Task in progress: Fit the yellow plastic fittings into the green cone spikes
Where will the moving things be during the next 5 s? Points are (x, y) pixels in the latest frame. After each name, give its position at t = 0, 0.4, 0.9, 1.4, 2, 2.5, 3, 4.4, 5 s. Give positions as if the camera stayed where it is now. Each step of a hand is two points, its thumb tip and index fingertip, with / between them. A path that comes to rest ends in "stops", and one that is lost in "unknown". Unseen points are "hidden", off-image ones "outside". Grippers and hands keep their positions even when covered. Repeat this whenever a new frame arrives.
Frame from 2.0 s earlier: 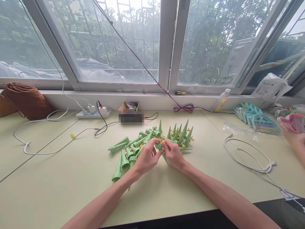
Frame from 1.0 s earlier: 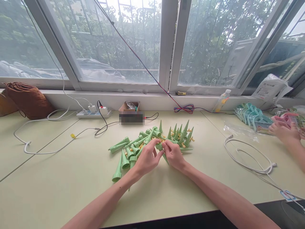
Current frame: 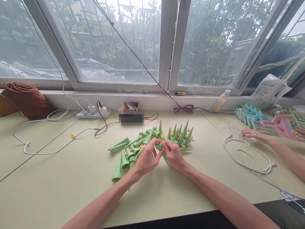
left hand: (163, 151)/(163, 145) (162, 151)/(162, 144) (163, 151)/(162, 144) (162, 151)/(162, 145) (163, 152)/(162, 145) (163, 151)/(162, 144) (163, 151)/(163, 144) (161, 149)/(165, 143) (161, 142)/(159, 140)

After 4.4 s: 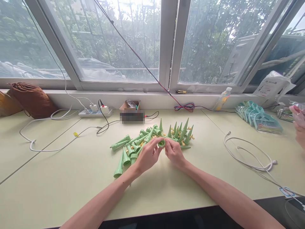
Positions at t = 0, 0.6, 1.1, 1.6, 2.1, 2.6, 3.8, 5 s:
green cone spike: (162, 145) (156, 147) (158, 149) (158, 145) (154, 147) (154, 148) (153, 152) (156, 151)
yellow plastic fitting: hidden (161, 140) (162, 142) (164, 141) (158, 144) (159, 145) (160, 146) (161, 144)
left hand: (161, 147)/(165, 140) (161, 139)/(159, 138) (161, 142)/(160, 139) (162, 144)/(162, 138) (159, 137)/(156, 141) (159, 139)/(158, 141) (161, 141)/(163, 139) (162, 141)/(162, 140)
right hand: (165, 140)/(166, 149) (161, 143)/(161, 143) (162, 143)/(162, 147) (163, 142)/(163, 148) (158, 147)/(159, 143) (159, 147)/(161, 149) (158, 148)/(164, 153) (161, 143)/(165, 150)

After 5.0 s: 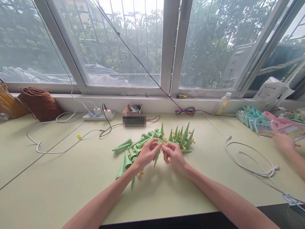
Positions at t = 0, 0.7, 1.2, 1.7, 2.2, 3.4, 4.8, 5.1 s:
left hand: (163, 144)/(164, 143) (165, 147)/(163, 146) (165, 148)/(163, 143) (166, 150)/(163, 146) stops

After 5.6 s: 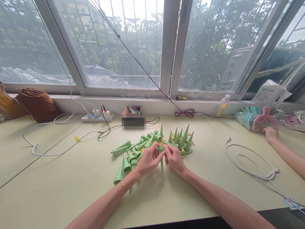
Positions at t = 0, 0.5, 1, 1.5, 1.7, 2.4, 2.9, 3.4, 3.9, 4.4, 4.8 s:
green cone spike: (162, 157) (162, 157) (161, 157) (162, 154) (162, 153) (158, 154) (160, 155) (159, 155) (156, 152) (155, 150) (157, 153)
left hand: (165, 154)/(163, 150) (165, 154)/(163, 150) (165, 153)/(163, 150) (163, 154)/(164, 151) (164, 154)/(164, 152) (162, 146)/(158, 146) (163, 149)/(161, 148) (161, 145)/(157, 146) (159, 143)/(155, 146) (159, 143)/(157, 149) (162, 145)/(159, 151)

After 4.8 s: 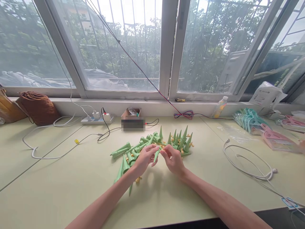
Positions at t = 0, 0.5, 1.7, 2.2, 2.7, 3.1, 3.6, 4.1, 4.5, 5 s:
green cone spike: (156, 155) (156, 157) (156, 160) stops

